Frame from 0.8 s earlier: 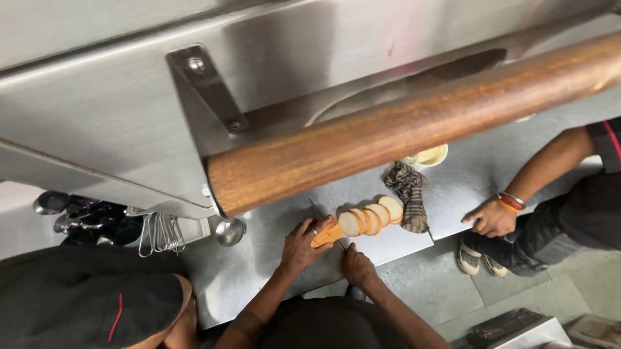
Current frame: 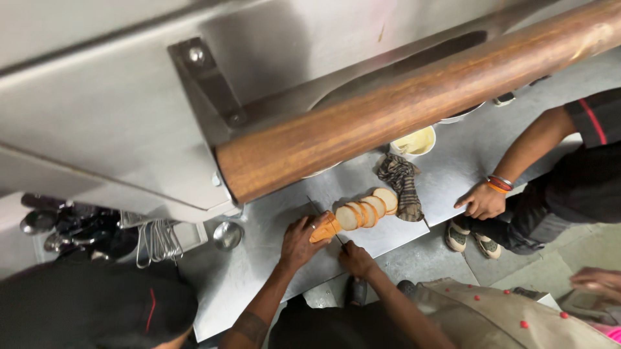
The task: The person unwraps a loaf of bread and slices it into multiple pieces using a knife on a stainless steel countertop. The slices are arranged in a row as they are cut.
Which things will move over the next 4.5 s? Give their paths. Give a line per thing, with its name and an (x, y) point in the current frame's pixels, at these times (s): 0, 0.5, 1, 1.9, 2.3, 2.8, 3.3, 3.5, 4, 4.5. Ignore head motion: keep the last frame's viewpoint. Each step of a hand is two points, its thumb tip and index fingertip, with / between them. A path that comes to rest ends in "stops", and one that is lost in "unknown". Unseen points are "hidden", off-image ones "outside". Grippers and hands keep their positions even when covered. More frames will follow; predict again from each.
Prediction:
kitchen knife: (335, 236) (343, 239) (343, 240) (337, 241) (345, 238) (339, 233) (334, 228) (325, 212) (327, 216) (332, 229)
right hand: (338, 255)/(341, 250) (346, 263)/(352, 257) (351, 265)/(360, 255) (346, 268)/(352, 263) (360, 261)/(364, 268) (351, 266)/(359, 261) (340, 257)/(349, 253) (333, 239)/(344, 238) (332, 243)/(341, 240) (342, 257)/(352, 257)

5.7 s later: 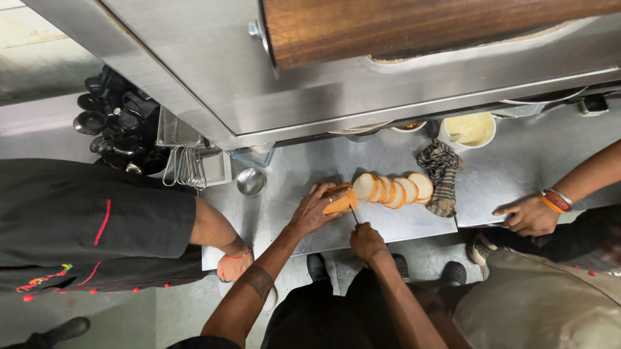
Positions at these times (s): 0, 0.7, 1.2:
kitchen knife: (352, 210) (353, 225) (351, 221)
right hand: (353, 230)/(364, 230) (355, 250)/(363, 250) (354, 246)/(360, 247)

